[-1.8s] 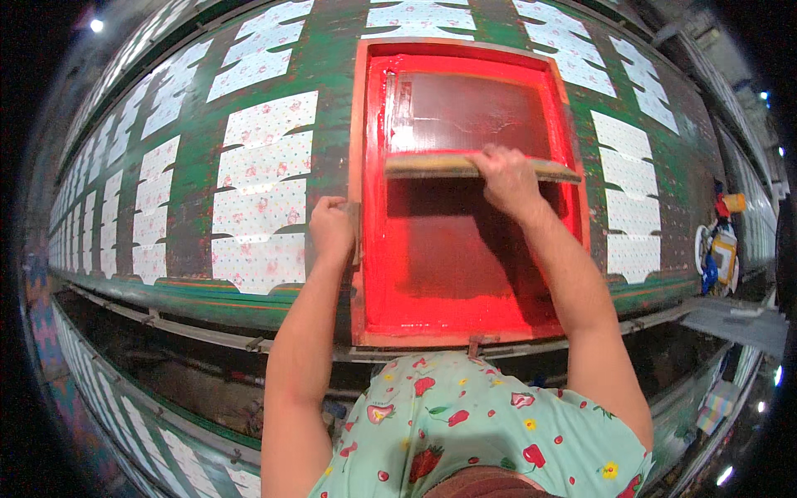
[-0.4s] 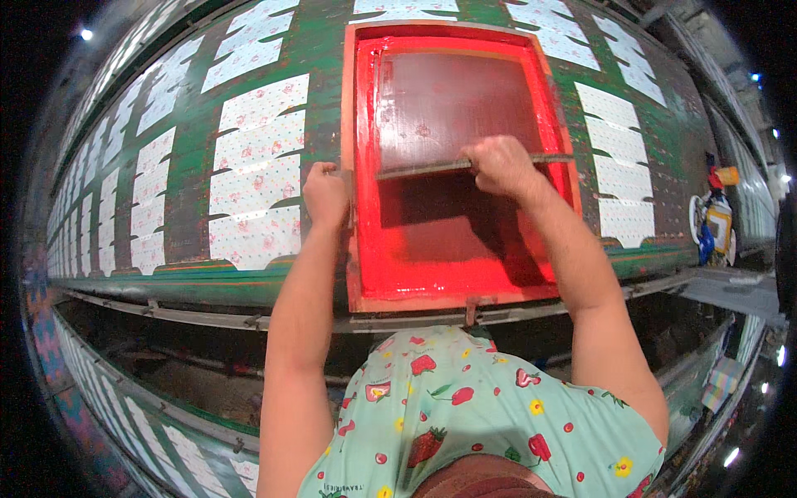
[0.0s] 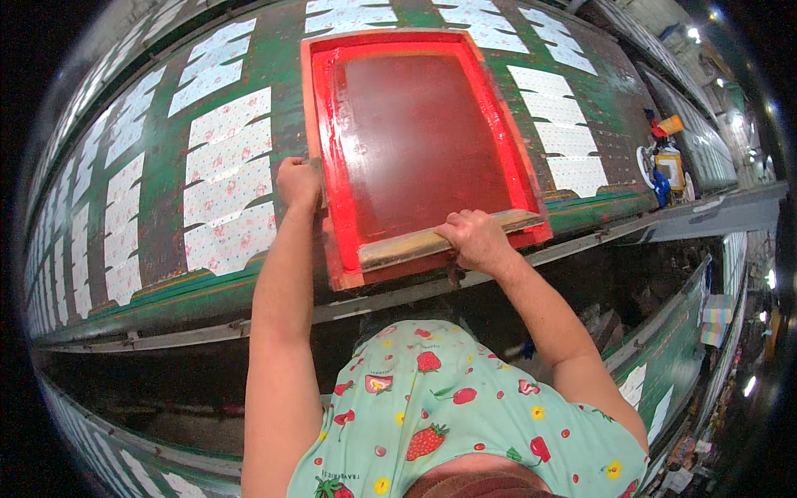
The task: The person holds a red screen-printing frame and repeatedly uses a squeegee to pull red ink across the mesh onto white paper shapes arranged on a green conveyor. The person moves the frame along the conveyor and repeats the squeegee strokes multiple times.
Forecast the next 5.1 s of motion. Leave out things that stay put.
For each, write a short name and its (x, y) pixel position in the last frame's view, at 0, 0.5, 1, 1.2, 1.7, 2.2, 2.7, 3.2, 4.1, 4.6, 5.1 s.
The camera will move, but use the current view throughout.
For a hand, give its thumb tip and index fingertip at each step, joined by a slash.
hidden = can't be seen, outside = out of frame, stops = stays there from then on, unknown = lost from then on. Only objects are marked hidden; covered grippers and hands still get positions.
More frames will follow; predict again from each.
red screen-printing frame: (417, 147) (408, 146) (387, 154) (420, 143) (421, 144) (446, 128) (532, 119) (564, 131) (543, 138) (561, 133) (561, 135)
wooden squeegee: (448, 239) (452, 247) (457, 246) (457, 246) (452, 251) (483, 239) (574, 216) (595, 217) (587, 218) (592, 208) (594, 213)
left hand: (301, 165)/(300, 161) (282, 169)/(283, 163) (263, 181)/(264, 177) (265, 183)/(269, 177) (274, 180)/(276, 179) (277, 166)/(280, 162) (396, 130)/(393, 125) (468, 137)/(465, 134) (465, 139)/(459, 139) (488, 133)/(480, 133) (492, 135)/(485, 134)
right hand: (456, 248)/(445, 233) (477, 277)/(476, 253) (535, 217)/(535, 203) (526, 199)/(529, 181) (521, 188)/(524, 165) (548, 170)/(547, 151) (600, 173)/(600, 158) (617, 179)/(617, 165) (615, 214)/(613, 191) (599, 215)/(589, 201) (602, 222)/(593, 205)

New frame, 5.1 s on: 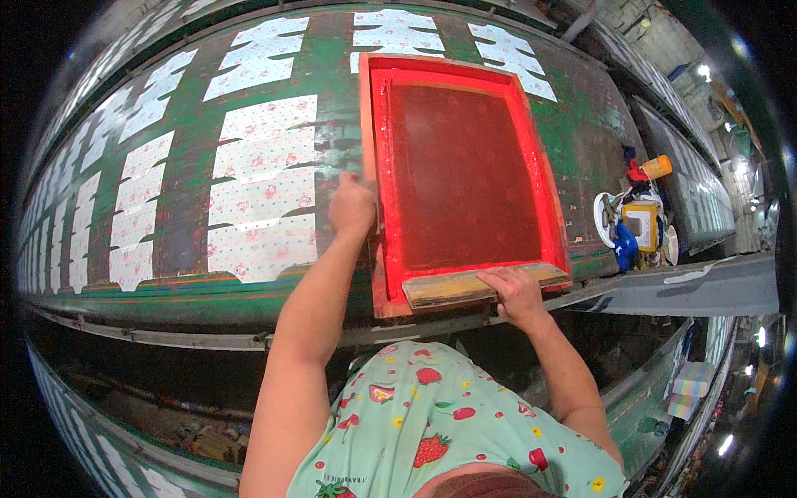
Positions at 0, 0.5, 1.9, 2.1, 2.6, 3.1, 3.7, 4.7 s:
wooden squeegee: (483, 285) (471, 155) (433, 125) (427, 181) (463, 99) (462, 102) (489, 263) (471, 288)
left hand: (354, 181)/(352, 178) (343, 191)/(341, 187) (337, 200)/(339, 194) (335, 199)/(336, 193) (331, 202)/(332, 195) (333, 200)/(334, 191) (337, 182)/(338, 179) (354, 214)/(337, 215)
right hand: (500, 296)/(483, 275) (478, 159)/(464, 148) (444, 122)/(425, 124) (432, 189)/(427, 189) (474, 95)/(459, 94) (470, 102)/(457, 97) (496, 266)/(485, 260) (557, 259)/(552, 257)

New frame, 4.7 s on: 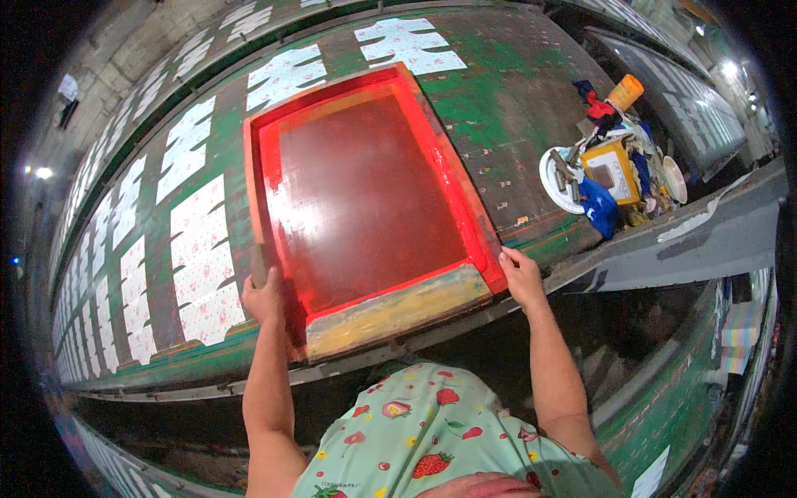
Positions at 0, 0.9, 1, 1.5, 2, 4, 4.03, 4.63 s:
red screen-printing frame: (364, 205) (412, 136) (464, 134) (713, 381) (669, 487) outside outside outside
wooden squeegee: (398, 312) (410, 327) (432, 343) (563, 468) (563, 497) outside outside outside
left hand: (273, 270)/(263, 274) (238, 218)/(236, 212) (241, 204)/(239, 197) (526, 200)/(488, 123) (710, 341)/(716, 301) outside outside outside
right hand: (501, 252)/(502, 249) (589, 294)/(573, 291) (611, 332)/(599, 317) outside/(632, 483) outside outside outside (216, 471)/(222, 477)

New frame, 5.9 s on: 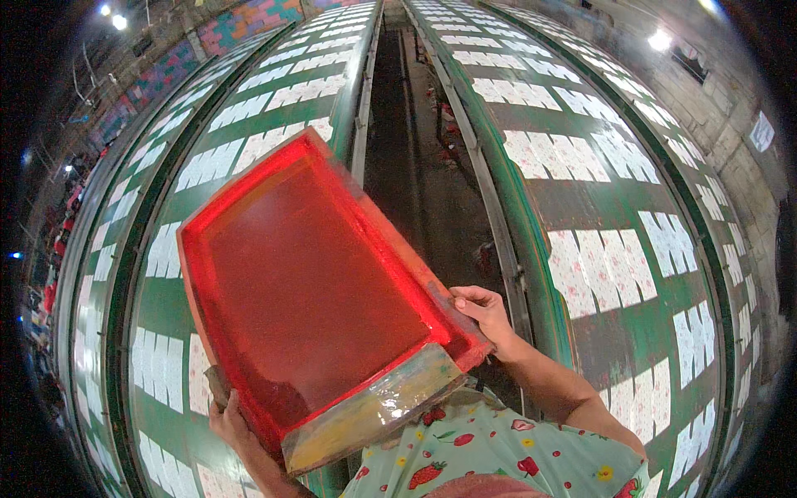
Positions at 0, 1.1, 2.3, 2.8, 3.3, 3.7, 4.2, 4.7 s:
red screen-printing frame: (311, 296) (292, 152) (307, 94) (306, 92) (318, 72) (318, 63) (322, 61) (337, 42)
wooden squeegee: (374, 408) (347, 188) (364, 96) (360, 89) (368, 71) (367, 61) (365, 58) (376, 42)
left hand: (233, 393)/(227, 387) (239, 240)/(233, 247) (303, 120)/(296, 134) (309, 125)/(303, 135) (331, 91)/(326, 95) (337, 74)/(333, 78) (335, 69)/(331, 74) (355, 43)/(353, 46)
right hand: (454, 301)/(449, 290) (370, 119)/(366, 120) (344, 75)/(339, 77) (345, 69)/(341, 72) (350, 60)/(346, 63) (349, 54)/(346, 57) (351, 48)/(347, 51) (357, 39)/(353, 42)

